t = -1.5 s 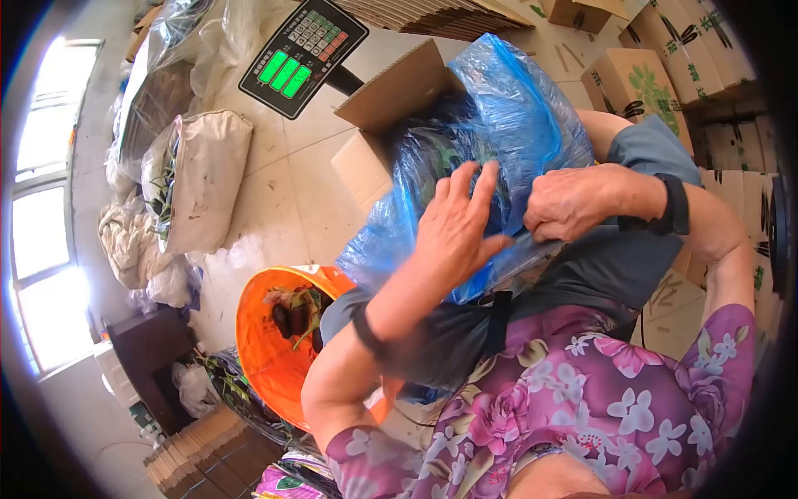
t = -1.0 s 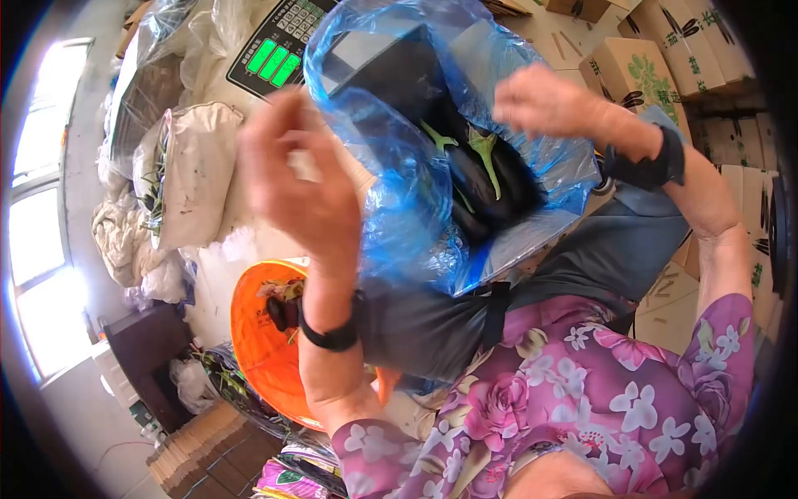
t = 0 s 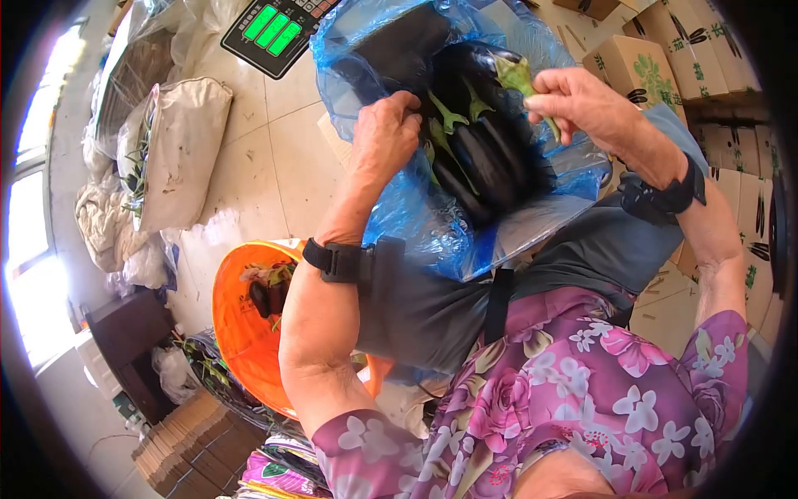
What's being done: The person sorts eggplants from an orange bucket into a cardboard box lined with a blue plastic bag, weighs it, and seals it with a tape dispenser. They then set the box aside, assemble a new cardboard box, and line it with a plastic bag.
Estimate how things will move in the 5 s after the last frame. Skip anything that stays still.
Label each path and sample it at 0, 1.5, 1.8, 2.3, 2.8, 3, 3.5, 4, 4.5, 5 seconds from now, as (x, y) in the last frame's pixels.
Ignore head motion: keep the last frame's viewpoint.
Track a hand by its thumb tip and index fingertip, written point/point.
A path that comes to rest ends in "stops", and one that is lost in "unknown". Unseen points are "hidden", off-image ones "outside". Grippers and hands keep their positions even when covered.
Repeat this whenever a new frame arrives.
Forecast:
long purple eggplant: (480, 65) (544, 98) (554, 81) (552, 91) (557, 115) (538, 136) (489, 147) (414, 186) (457, 147) (464, 148)
dark purple eggplant: (401, 94) (443, 107) (447, 91) (462, 85) (456, 88) (456, 88) (457, 87) stops
left hand: (414, 117)/(413, 103) (426, 118)/(436, 133) (457, 103)/(431, 94) (487, 119)/(449, 87) (510, 212)/(498, 180) (484, 220)/(479, 201) (490, 187)/(478, 112) (430, 167)/(389, 121) (467, 143)/(424, 103) (468, 136)/(451, 108)
right hand: (528, 103)/(538, 116) (603, 172)/(600, 180) (602, 162)/(599, 169) (606, 177)/(609, 181) (619, 205)/(627, 202) (614, 216)/(623, 209) (592, 81)/(574, 94) (506, 158)/(499, 149) (511, 163)/(498, 148) (502, 137)/(496, 126)

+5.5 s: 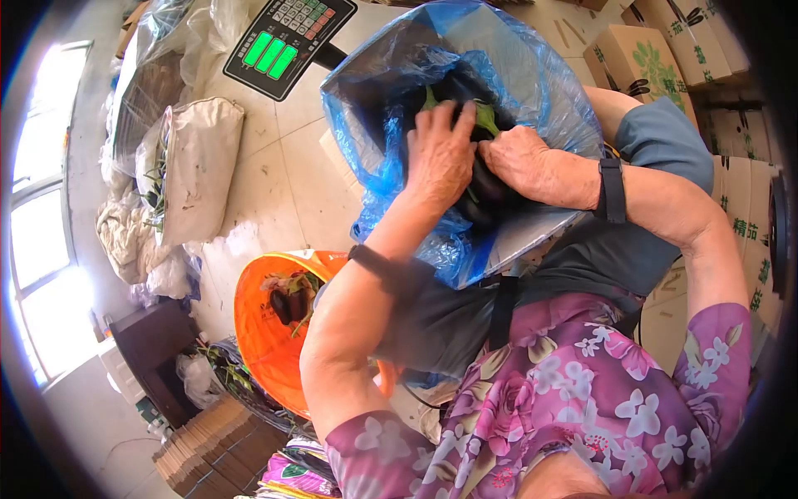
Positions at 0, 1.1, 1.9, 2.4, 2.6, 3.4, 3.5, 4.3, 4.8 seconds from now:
blue plastic liner bag: (459, 143) (475, 149) (468, 146) (471, 145) (469, 145) (490, 195) (489, 197) (478, 204) (487, 224)
dark purple eggplant: (464, 95) (461, 94) (483, 106) hidden hidden hidden hidden hidden hidden
left hand: (469, 147)/(470, 104) (388, 72)/(387, 64) (481, 206)/(490, 198) (481, 204)/(487, 199) (482, 210)/(490, 203) (478, 207)/(481, 194) (432, 179)/(416, 163) (445, 272)/(441, 261) (412, 228)/(415, 206)
right hand: (491, 160)/(496, 159) (505, 161)/(504, 155) (537, 24)/(542, 32) (502, 46)/(520, 34) (497, 30)/(506, 24) (575, 296)/(578, 292) (576, 280)/(581, 279) (582, 232)/(569, 238) (581, 144)/(568, 156)

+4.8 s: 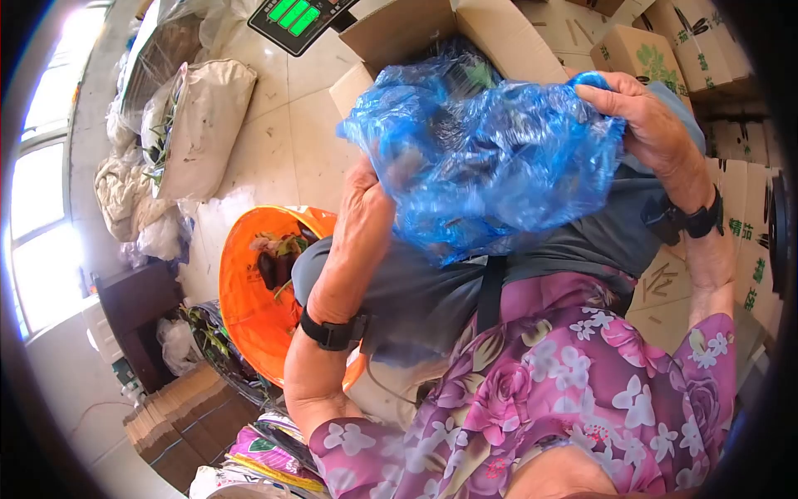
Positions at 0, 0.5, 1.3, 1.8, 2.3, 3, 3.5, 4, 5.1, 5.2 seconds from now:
blue plastic liner bag: (486, 156) (452, 136) (456, 96) (456, 110) (452, 106) (463, 115) (459, 111) (458, 109) (470, 91) (461, 106)
left hand: (412, 158)/(417, 143) (417, 138)/(382, 114) (400, 64)/(369, 24) (420, 96)/(410, 78) (428, 98)/(430, 96) (449, 156)/(448, 154) (443, 181)/(444, 179) (383, 43)/(365, 5) (458, 107)/(438, 70) (467, 109)/(446, 75)
right hand: (579, 89)/(568, 104) (442, 84)/(432, 87) (440, 97)/(435, 92) (494, 88)/(479, 50) (442, 121)/(418, 105) (483, 131)/(465, 116) (491, 176)/(482, 177) (470, 176)/(465, 175) (485, 147)/(489, 121) (490, 148)/(495, 126)

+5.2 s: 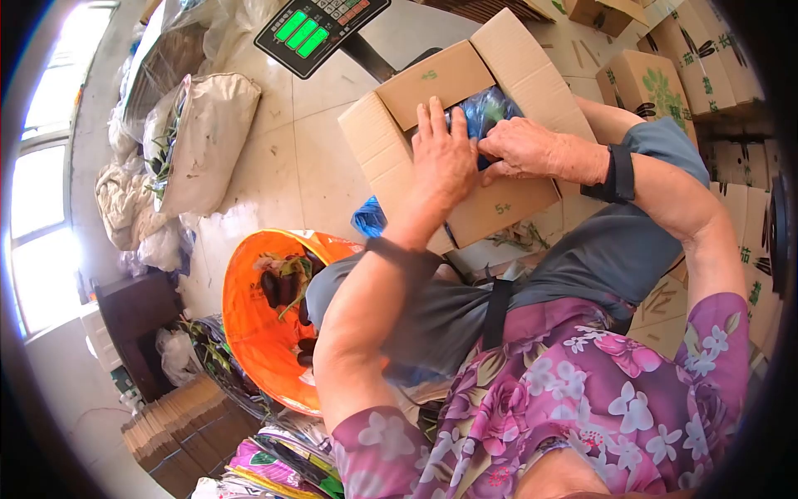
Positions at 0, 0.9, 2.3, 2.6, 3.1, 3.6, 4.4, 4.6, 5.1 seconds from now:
cardboard box: (464, 140) (451, 150) (472, 142) (478, 139) (476, 139) (476, 140) (466, 140) (471, 141) (465, 134)
left hand: (472, 142)/(453, 108) (355, 131)/(318, 124) (470, 110)/(420, 84) (468, 105)/(414, 81) (467, 106)/(413, 81) (477, 100)/(407, 79) (457, 107)/(422, 84) (467, 104)/(426, 83) (469, 110)/(431, 86)
right hand: (494, 182)/(499, 160) (482, 122)/(498, 64) (558, 179)/(556, 183) (553, 196)/(547, 206) (567, 210)/(559, 216) (553, 197)/(549, 205) (501, 175)/(505, 108) (501, 176)/(504, 102) (563, 70)/(546, 50)

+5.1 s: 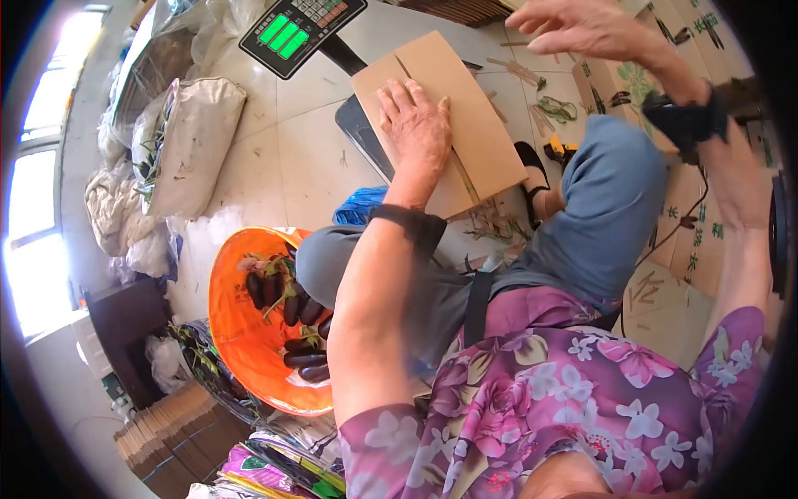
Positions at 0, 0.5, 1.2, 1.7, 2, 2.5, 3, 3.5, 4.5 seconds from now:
cardboard box: (440, 125) (443, 138) (436, 152) (452, 156) (449, 137) (445, 134) (439, 136) stops
yellow tape dispenser: (560, 151) (560, 151) (560, 151) (560, 151) (560, 151) (573, 171) (510, 28) (406, 73) (445, 65)
left hand: (445, 102)/(407, 80) (439, 115)/(409, 88) (413, 130)/(376, 80) (433, 96)/(403, 59) (423, 84)/(404, 51) (414, 83)/(406, 49) (388, 75)/(367, 48) (378, 83)/(399, 91) (352, 122)/(364, 116)
right hand: (531, 51)/(515, 35) (402, 80)/(393, 52) (392, 74)/(400, 57) (397, 65)/(395, 49) (508, 41)/(503, 33) (587, 175)/(591, 161) (532, 69)/(527, 35) (464, 103)/(433, 49) (512, 81)/(472, 32)

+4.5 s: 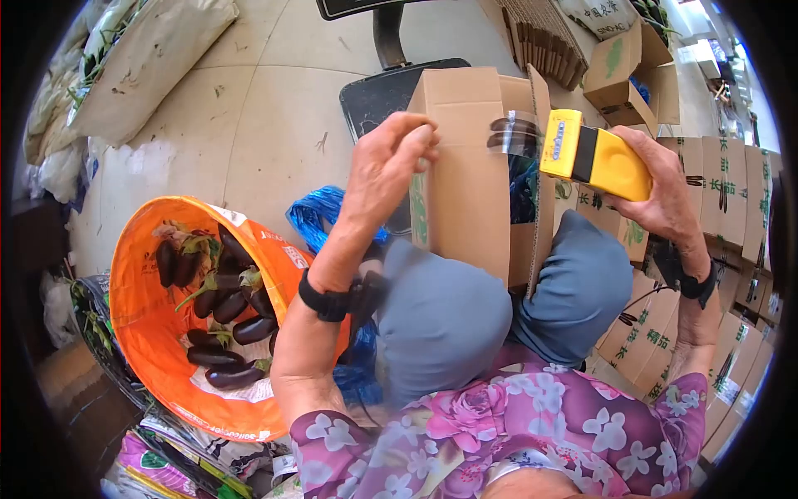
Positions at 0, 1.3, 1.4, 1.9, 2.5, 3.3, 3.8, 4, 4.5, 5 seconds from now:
cardboard box: (480, 181) (480, 181) (480, 181) (480, 181) (472, 179) (497, 176) (484, 178) (478, 184) (475, 195) (462, 175)
yellow tape dispenser: (592, 156) (576, 164) (563, 168) (561, 175) (560, 174) (567, 177) (551, 191) (549, 192) (550, 192) (590, 189)
left hand: (425, 132)/(434, 129) (454, 147)/(450, 147) (441, 155)/(441, 153) (361, 163)/(370, 167) (407, 159)/(403, 141) (463, 74)/(451, 42) (536, 97)/(557, 89) (545, 103)/(550, 98) (554, 104)/(546, 95) (534, 94)/(528, 87)
right hand: (613, 195)/(615, 133) (593, 202)/(587, 136) (584, 202)/(577, 138) (591, 204)/(581, 143) (590, 205)/(578, 145) (593, 205)/(585, 149) (586, 207)/(580, 150) (585, 210)/(579, 156) (579, 208)/(573, 154) (602, 210)/(602, 165)

